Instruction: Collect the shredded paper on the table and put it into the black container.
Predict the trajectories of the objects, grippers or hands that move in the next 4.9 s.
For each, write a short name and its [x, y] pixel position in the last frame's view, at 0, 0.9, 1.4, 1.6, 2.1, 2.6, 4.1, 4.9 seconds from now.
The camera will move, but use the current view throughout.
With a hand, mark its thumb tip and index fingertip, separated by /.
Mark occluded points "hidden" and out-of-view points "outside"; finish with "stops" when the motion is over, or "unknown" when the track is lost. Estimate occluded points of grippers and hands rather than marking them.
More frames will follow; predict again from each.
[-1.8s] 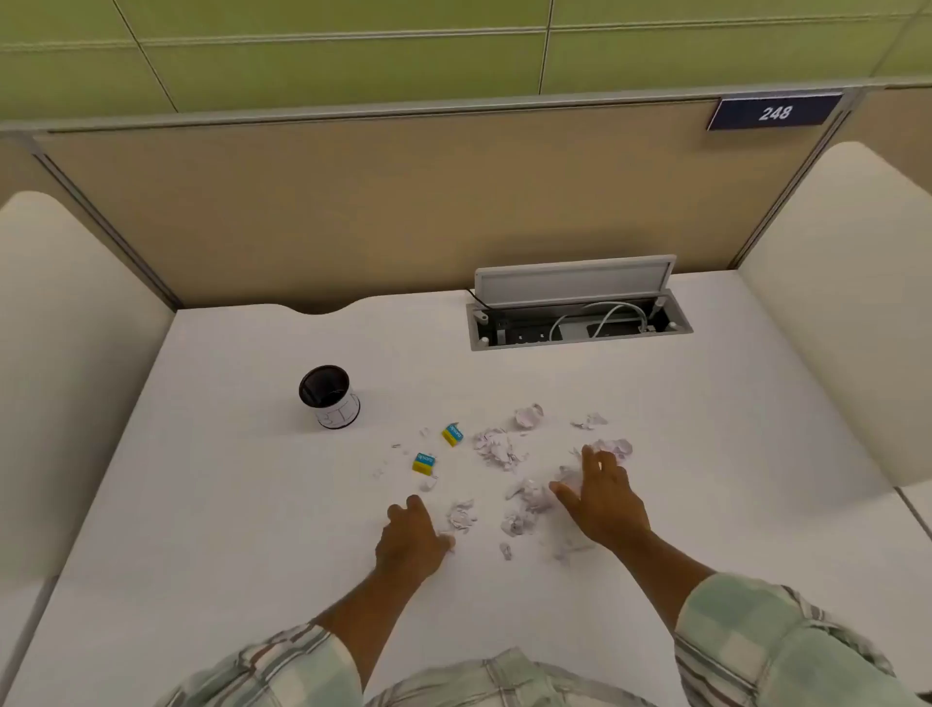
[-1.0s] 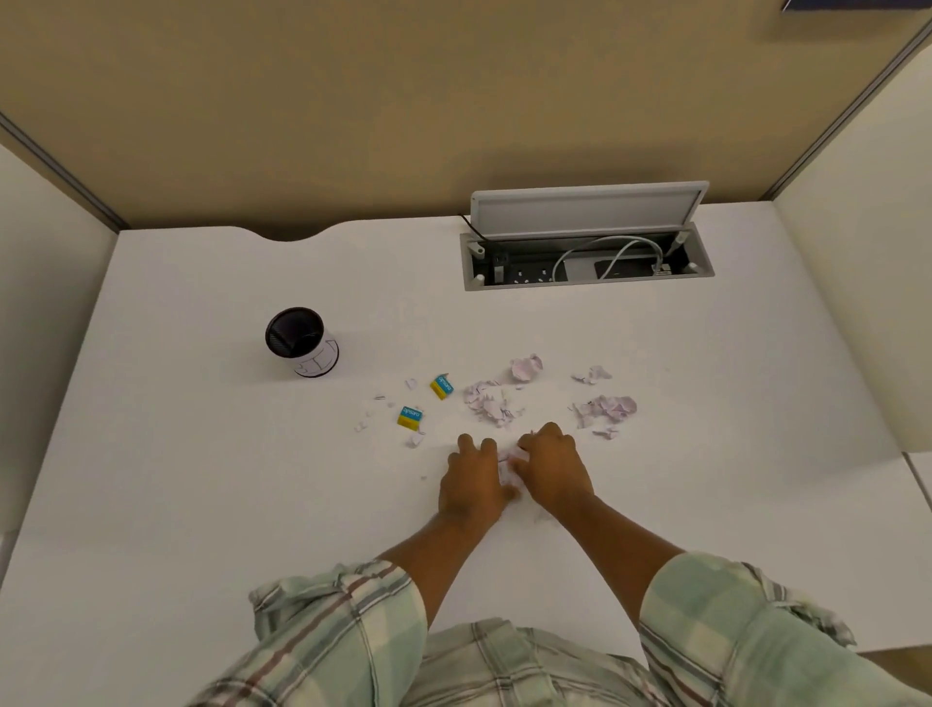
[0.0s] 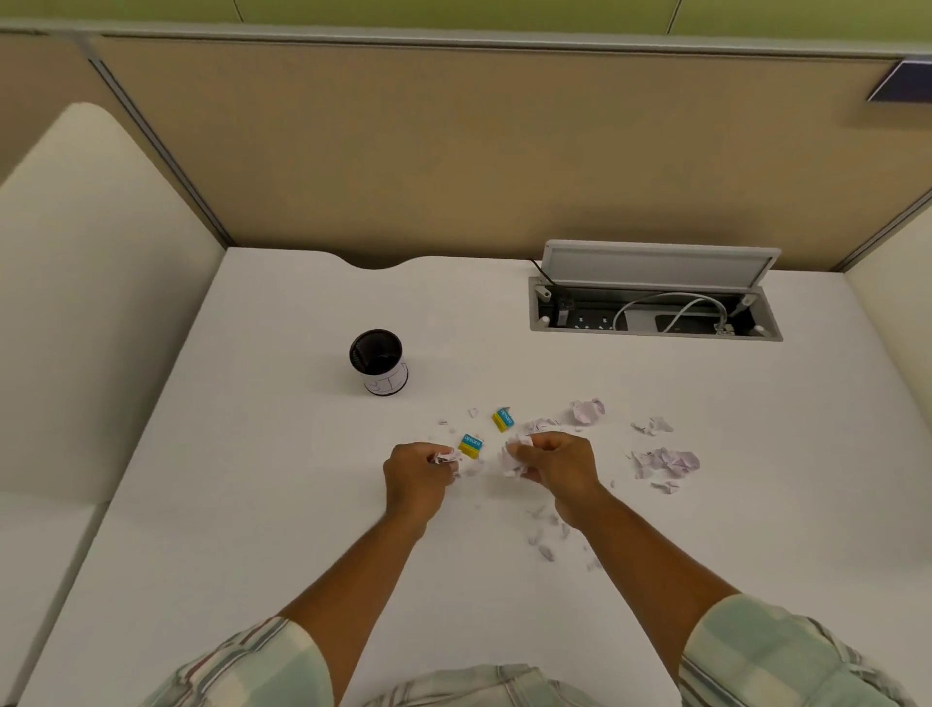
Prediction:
bunch of shredded white paper: [447, 459] [339, 361] [354, 347] [366, 346] [390, 355] [381, 355] stops
bunch of shredded white paper: [517, 449] [368, 350] [376, 355] stops
clump of crumpled paper shreds: [545, 427] [545, 427] [545, 427] [545, 427] [545, 427] [545, 427] [580, 446] [501, 457]
clump of crumpled paper shreds: [667, 464] [667, 464] [667, 464] [667, 464] [667, 464] [667, 464] [634, 462] [588, 475]
left hand: [453, 467]/[451, 455] [345, 364]/[344, 361] [349, 347]/[352, 344] [363, 342]/[361, 341] [368, 353]/[374, 340] [423, 355]/[422, 348] [589, 442]/[585, 440] [502, 467]/[509, 465]
right hand: [508, 450]/[515, 451] [368, 353]/[369, 353] [378, 357]/[381, 343] [384, 358]/[386, 339] [455, 390]/[454, 375] [548, 421]/[550, 406] [626, 478]/[631, 454] [576, 477]/[578, 475]

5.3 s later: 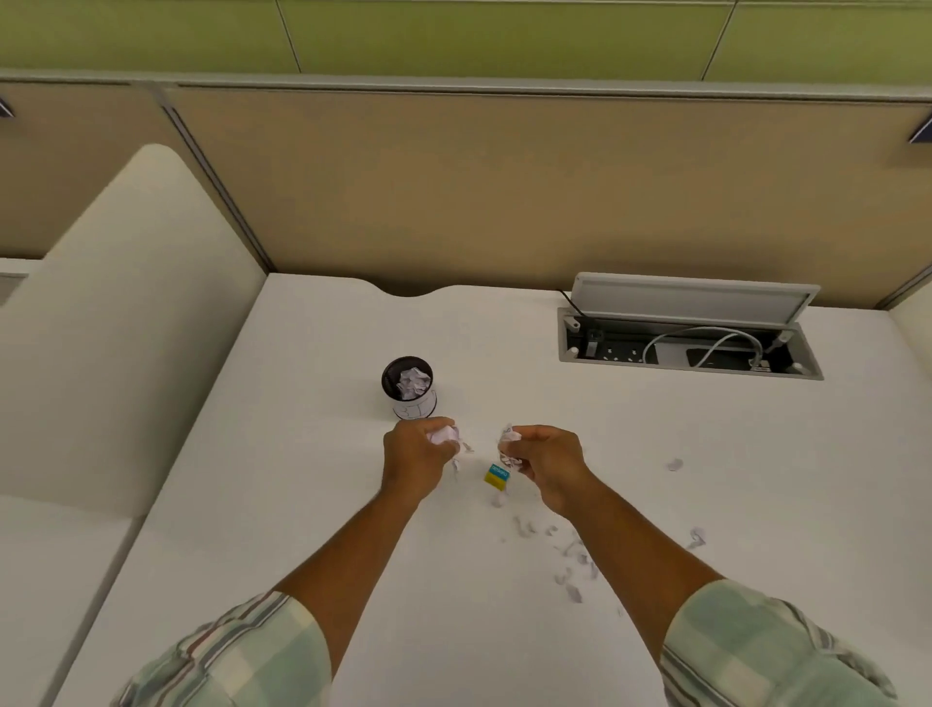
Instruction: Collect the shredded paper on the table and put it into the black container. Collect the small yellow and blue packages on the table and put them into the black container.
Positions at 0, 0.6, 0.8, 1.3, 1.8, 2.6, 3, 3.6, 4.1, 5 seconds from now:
clump of crumpled paper shreds: [446, 436] [363, 378] [355, 381] [409, 364] [417, 377] [412, 375] [418, 389] stops
clump of crumpled paper shreds: [508, 445] [397, 377] [392, 383] [419, 382] hidden hidden hidden hidden hidden hidden
left hand: [452, 444]/[454, 431] [377, 386]/[373, 373] [371, 388]/[367, 376] [412, 364]/[410, 357] [412, 382]/[411, 369] [407, 413]/[419, 382] [421, 396]/[416, 373] [373, 403]/[380, 366] [402, 450]/[391, 418] [487, 488]/[479, 464]
right hand: [494, 447]/[501, 435] [398, 383]/[398, 382] [397, 386]/[394, 383] [455, 378]/[448, 376] [467, 395]/[458, 393] [508, 435]/[500, 436] [532, 453]/[525, 453] [544, 446]/[541, 441] [571, 458]/[563, 450] [592, 479]/[587, 464]

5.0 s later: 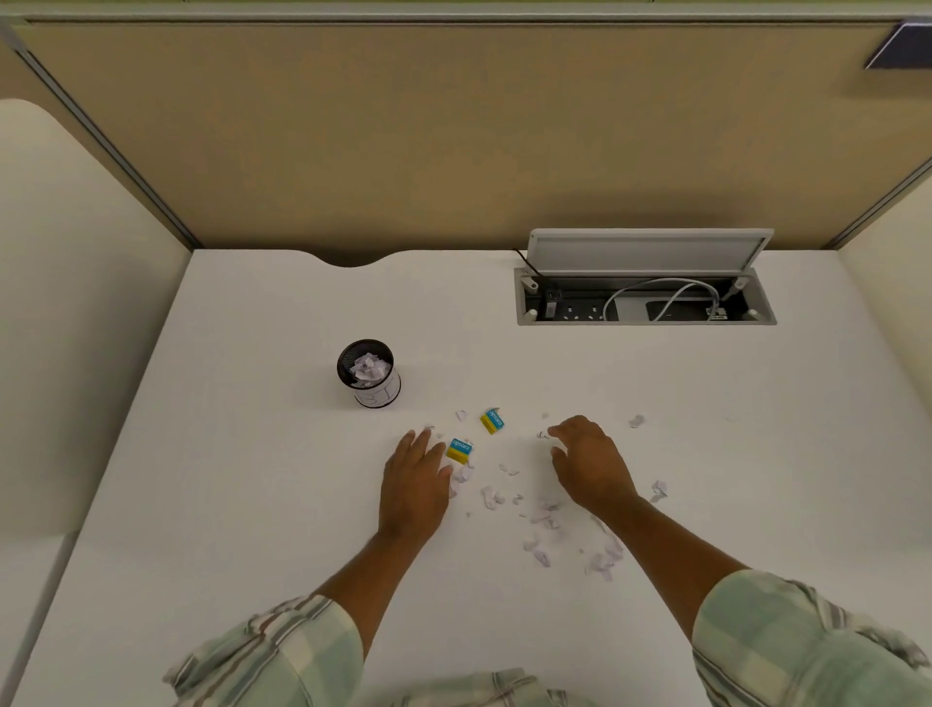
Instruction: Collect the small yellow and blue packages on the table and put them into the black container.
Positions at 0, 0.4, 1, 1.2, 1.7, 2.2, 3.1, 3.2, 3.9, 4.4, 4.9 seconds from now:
small yellow and blue package: [459, 450] [460, 456] [460, 386] [460, 379] stops
small yellow and blue package: [492, 421] [491, 419] [484, 437] [512, 403] [521, 377] stops
bunch of small paper scraps: hidden hidden hidden hidden hidden hidden [540, 516] [540, 516] [538, 515] [551, 526] [556, 527]
left hand: [448, 465]/[439, 441] [462, 458]/[456, 440] [447, 390]/[455, 386] [447, 379]/[454, 377] [450, 374]/[444, 364] [458, 446]/[442, 422] [471, 491]/[450, 456] [455, 475]/[430, 441] [506, 542]/[477, 494] [507, 533]/[484, 488] [500, 517]/[477, 474]
right hand: [554, 446]/[549, 431] [493, 423]/[507, 416] [501, 440]/[503, 441] [522, 410]/[522, 409] [529, 377]/[533, 375] [471, 431]/[460, 420] [554, 478]/[534, 443] [559, 453]/[543, 416] [557, 523]/[540, 472] [588, 498]/[579, 456] [621, 454]/[633, 421]

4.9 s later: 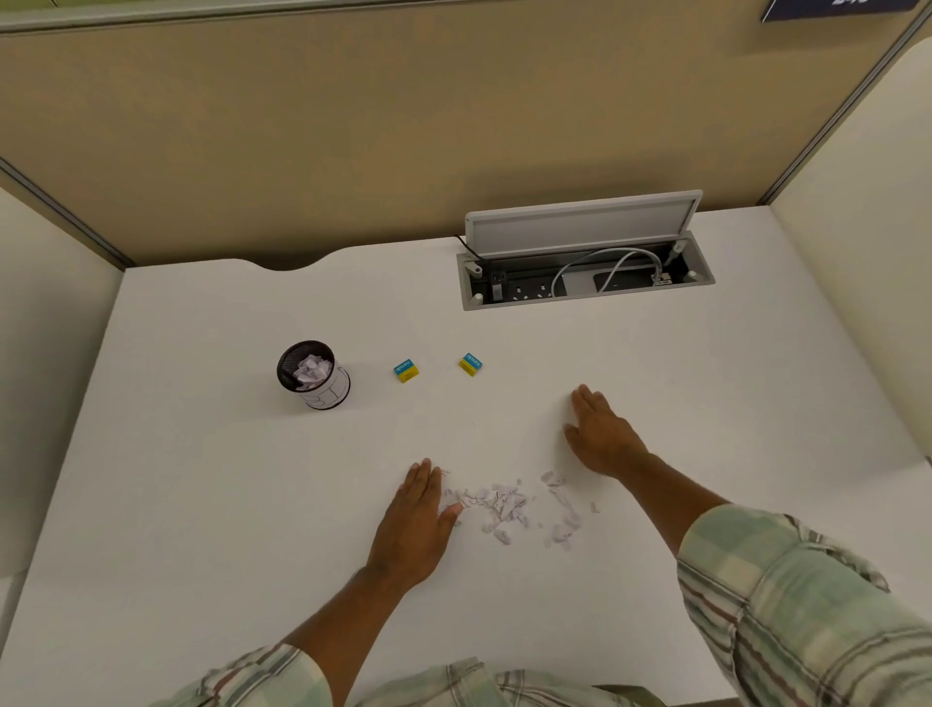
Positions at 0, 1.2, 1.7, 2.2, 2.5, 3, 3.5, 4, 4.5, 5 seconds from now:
bunch of small paper scraps: [481, 501] [471, 503] [464, 506] [464, 506] [464, 506] [460, 500] [471, 503] [441, 512] [329, 413] [291, 356]
bunch of small paper scraps: [511, 504] [497, 500] [512, 505] [512, 505] [512, 505] [492, 494] [481, 487] [483, 492] [363, 395] [302, 352]
left hand: [455, 502]/[431, 462] [471, 514]/[447, 469] [470, 423]/[461, 410] [468, 417]/[466, 419] [462, 430]/[463, 437] [438, 501]/[444, 508] [466, 508]/[464, 510] [433, 518]/[438, 517] [318, 412]/[319, 411] [286, 358]/[284, 356]
right hand: [570, 425]/[581, 392] [506, 517]/[527, 471] [564, 491]/[572, 469] [601, 511]/[607, 495] [595, 515]/[601, 503] [479, 517]/[512, 468] [488, 505]/[484, 499] [494, 514]/[486, 514] [358, 406]/[363, 399] [311, 357]/[307, 362]

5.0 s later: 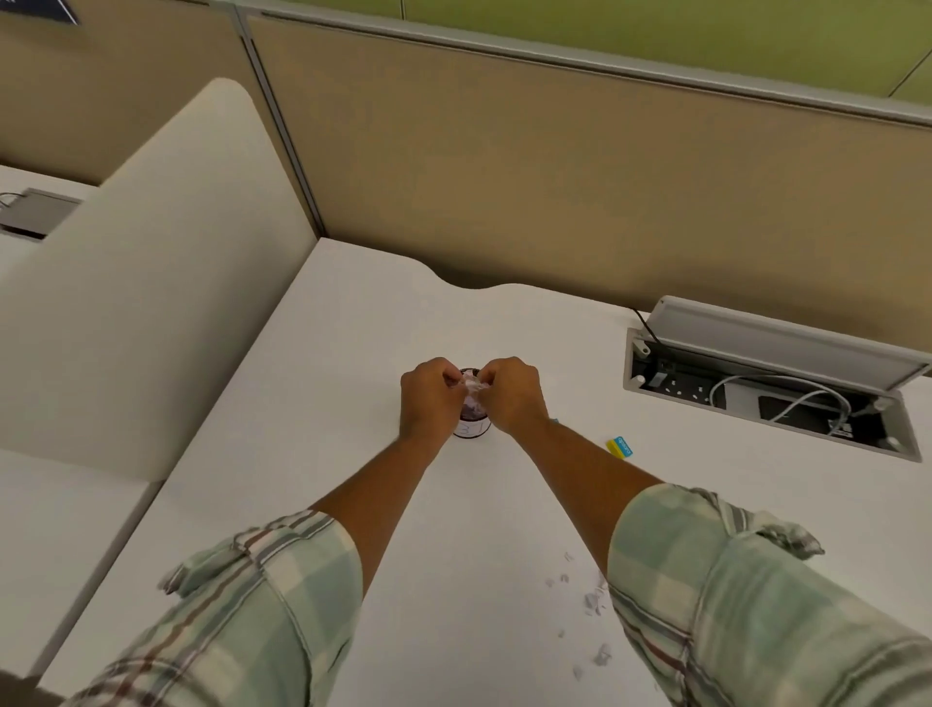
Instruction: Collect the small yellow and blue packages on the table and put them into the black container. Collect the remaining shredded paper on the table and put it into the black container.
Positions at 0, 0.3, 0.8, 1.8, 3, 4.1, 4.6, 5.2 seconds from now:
left hand: [462, 383]/[461, 380] [447, 382]/[458, 377] [457, 391]/[456, 378] [442, 401]/[441, 391] [446, 446]/[426, 401] [446, 447]/[427, 401] [458, 482]/[433, 437] [585, 605]/[556, 541]
right hand: [485, 391]/[479, 393] [489, 387]/[484, 385] [501, 388]/[486, 388] [447, 436]/[452, 391] [514, 372]/[517, 375] [482, 387]/[479, 389] [561, 421]/[557, 420] [634, 582]/[629, 573]

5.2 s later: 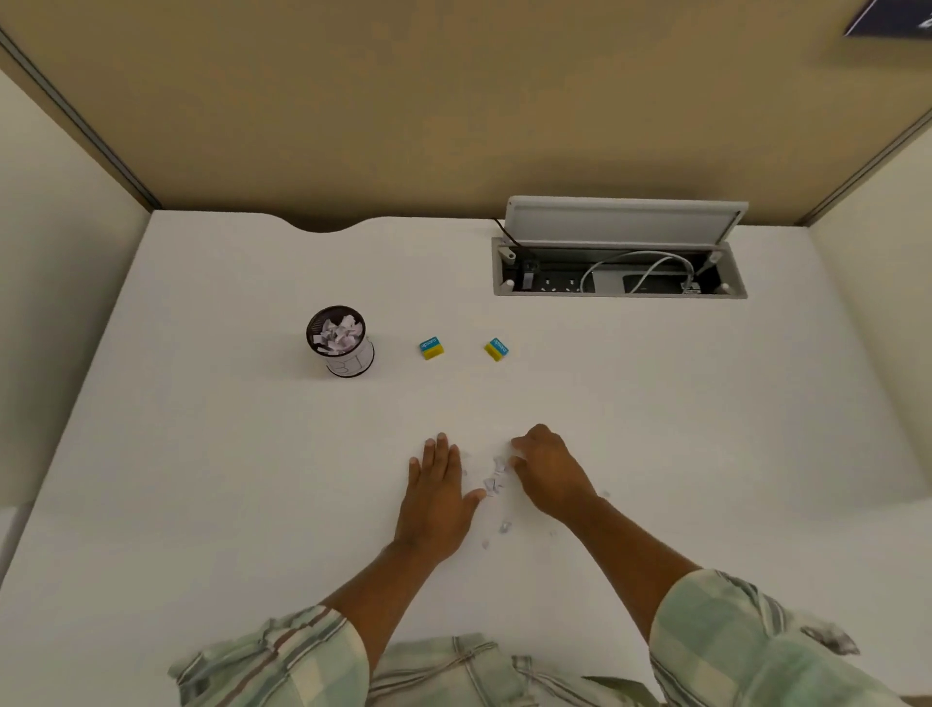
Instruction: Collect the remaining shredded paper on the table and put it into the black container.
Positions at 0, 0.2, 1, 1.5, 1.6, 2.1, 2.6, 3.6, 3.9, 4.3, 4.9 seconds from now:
pinch of paper scraps: hidden hidden [487, 499] [490, 499] [493, 502] [499, 501] [448, 458] [326, 327] [336, 332] stops
pinch of paper scraps: [497, 478] [497, 478] [497, 478] [499, 499] [499, 501] [508, 501] [485, 456] [339, 325] [340, 334] stops
left hand: [479, 486]/[449, 443] [502, 508]/[480, 458] [512, 563]/[471, 488] [495, 497]/[484, 481] [491, 487]/[483, 495] [492, 502]/[495, 504] [436, 467]/[440, 467] [305, 338]/[315, 331] [312, 335]/[315, 328] [365, 384]/[374, 382] [452, 499]/[442, 482]
right hand: [518, 456]/[517, 451] [494, 483]/[496, 473] [576, 498]/[582, 489] [512, 509]/[510, 502] [511, 505]/[509, 503] [522, 511]/[511, 511] [483, 465]/[487, 459] [355, 317]/[341, 317] [351, 322]/[344, 313] [433, 363]/[435, 361] [484, 471]/[486, 463]

